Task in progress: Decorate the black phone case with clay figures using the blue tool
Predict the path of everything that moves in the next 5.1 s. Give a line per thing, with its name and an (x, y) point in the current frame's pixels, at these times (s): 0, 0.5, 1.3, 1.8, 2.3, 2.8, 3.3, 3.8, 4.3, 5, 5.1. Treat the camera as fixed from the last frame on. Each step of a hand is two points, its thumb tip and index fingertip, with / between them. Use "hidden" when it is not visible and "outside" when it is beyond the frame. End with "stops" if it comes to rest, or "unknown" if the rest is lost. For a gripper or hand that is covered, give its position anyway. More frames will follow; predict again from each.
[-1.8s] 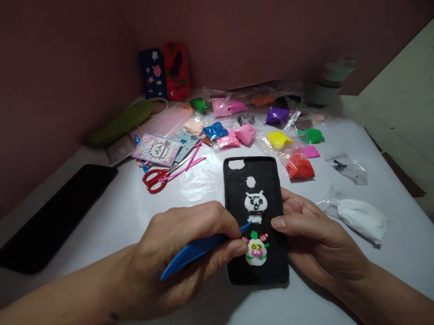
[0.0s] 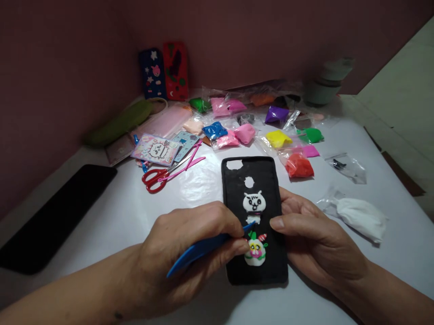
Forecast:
blue sculpting tool: (207, 246) (201, 240) (201, 242) (199, 242) (201, 240) (200, 241) (202, 241) (197, 242) (205, 246) stops
left hand: (239, 242)/(245, 247) (234, 243)/(238, 245) (236, 241)/(240, 244) (235, 242)/(237, 243) (234, 241)/(235, 245) (235, 241)/(236, 246) (234, 243)/(235, 246) (233, 243)/(235, 243) (242, 245)/(240, 247) stops

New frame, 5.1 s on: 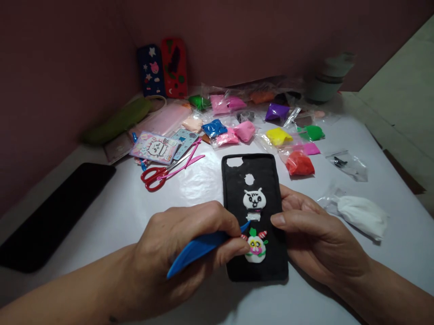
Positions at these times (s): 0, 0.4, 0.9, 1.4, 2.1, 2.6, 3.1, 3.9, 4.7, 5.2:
left hand: (243, 244)/(239, 245) (239, 245)/(236, 245) (238, 241)/(237, 244) (237, 245)/(238, 247) (238, 244)/(239, 249) (237, 244)/(241, 248) (241, 246)/(246, 250) (247, 245)/(248, 248) (244, 246)/(244, 246) (240, 242)/(236, 245)
right hand: (270, 220)/(254, 188) (272, 221)/(257, 193) (270, 219)/(257, 194) (270, 220)/(253, 192) (272, 222)/(259, 194) (271, 221)/(258, 195) (272, 212)/(256, 191) (274, 210)/(251, 193) stops

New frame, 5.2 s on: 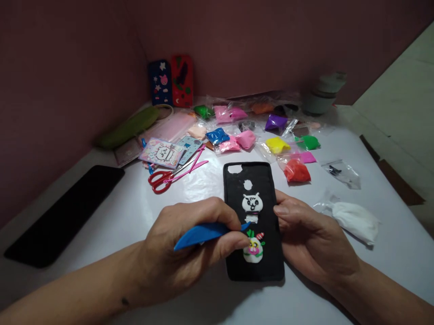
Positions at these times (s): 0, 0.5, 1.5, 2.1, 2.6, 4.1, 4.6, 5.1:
black phone case with clay figures: (252, 220) (253, 219) (252, 222) (252, 226) (244, 223) (243, 209) (240, 205) (240, 209)
blue sculpting tool: (210, 232) (198, 204) (185, 189) (208, 189) (205, 185) (203, 180) stops
left hand: (241, 238)/(238, 240) (227, 210)/(226, 217) (202, 163)/(201, 194) (229, 186)/(218, 204) (227, 181)/(223, 193) (220, 173)/(217, 185) (219, 169)/(220, 182) (220, 172)/(226, 181)
right hand: (272, 208)/(255, 191) (272, 209)/(251, 191) (271, 207)/(252, 187) (271, 207)/(252, 185) (276, 198)/(252, 182) (267, 191)/(262, 184) (270, 190)/(265, 190) (253, 218)/(248, 188)

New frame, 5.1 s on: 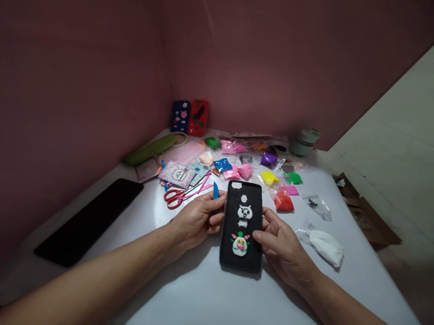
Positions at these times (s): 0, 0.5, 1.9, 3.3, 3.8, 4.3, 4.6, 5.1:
black phone case with clay figures: (243, 225) (243, 230) (242, 235) (245, 224) (246, 219) stops
left hand: (230, 196)/(233, 203) (230, 200)/(231, 207) (231, 205)/(228, 212) (237, 188)/(241, 190) unknown
right hand: (252, 231)/(249, 210) (253, 236)/(249, 212) (254, 243)/(249, 212) (264, 215)/(259, 207) (263, 213)/(259, 203) (264, 229)/(256, 221) (261, 208)/(254, 208) (263, 202)/(256, 195)

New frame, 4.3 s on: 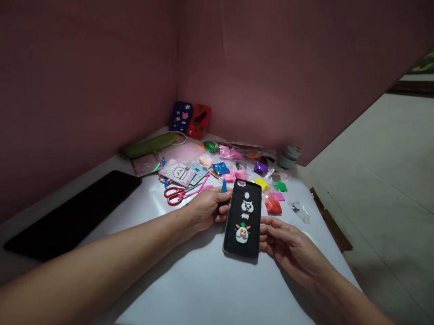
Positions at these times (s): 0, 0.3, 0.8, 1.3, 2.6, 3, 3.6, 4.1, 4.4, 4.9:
black phone case with clay figures: (244, 218) (244, 217) (244, 216) (241, 219) (244, 225) (244, 227) (245, 228) (245, 231) (248, 235) (251, 237)
left hand: (239, 192)/(244, 193) (239, 191)/(244, 193) (230, 191)/(239, 194) (229, 190)/(231, 198) (227, 190)/(232, 190) (227, 190)/(234, 189) (228, 189)/(235, 189) (231, 191)/(236, 190) (235, 194)/(238, 191) (235, 195)/(238, 193)
right hand: (264, 224)/(256, 219) (261, 207)/(254, 207) (263, 202)/(256, 196) (266, 206)/(257, 197) (268, 206)/(261, 197) (269, 206)/(262, 197) (268, 206)/(261, 197) (264, 208)/(261, 200) (259, 216)/(258, 203) (260, 216)/(257, 205)

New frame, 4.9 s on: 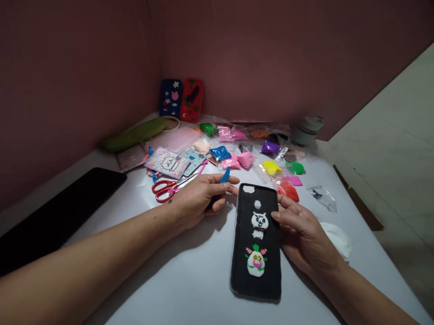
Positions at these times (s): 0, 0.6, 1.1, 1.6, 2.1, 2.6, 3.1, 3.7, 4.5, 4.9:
black phone case with clay figures: (258, 238) (256, 230) (253, 216) (254, 217) (255, 217) (255, 217) (254, 217) (252, 214) (254, 219) (253, 220)
blue sculpting tool: (221, 184) (228, 197) (223, 190) (222, 190) (222, 191) (222, 191) (221, 190) (219, 187) stops
left hand: (235, 186)/(240, 182) (247, 200)/(240, 205) (239, 191)/(242, 195) (239, 191)/(242, 195) (238, 192)/(240, 194) (238, 194)/(239, 195) (238, 192)/(238, 194) (239, 188)/(246, 187) stops
right hand: (269, 211)/(265, 197) (273, 206)/(266, 182) (266, 218)/(256, 192) (264, 219)/(259, 186) (264, 219)/(257, 188) (264, 219)/(256, 191) (265, 220)/(255, 191) (264, 220)/(257, 189) (262, 217)/(257, 194) (263, 216)/(260, 194)

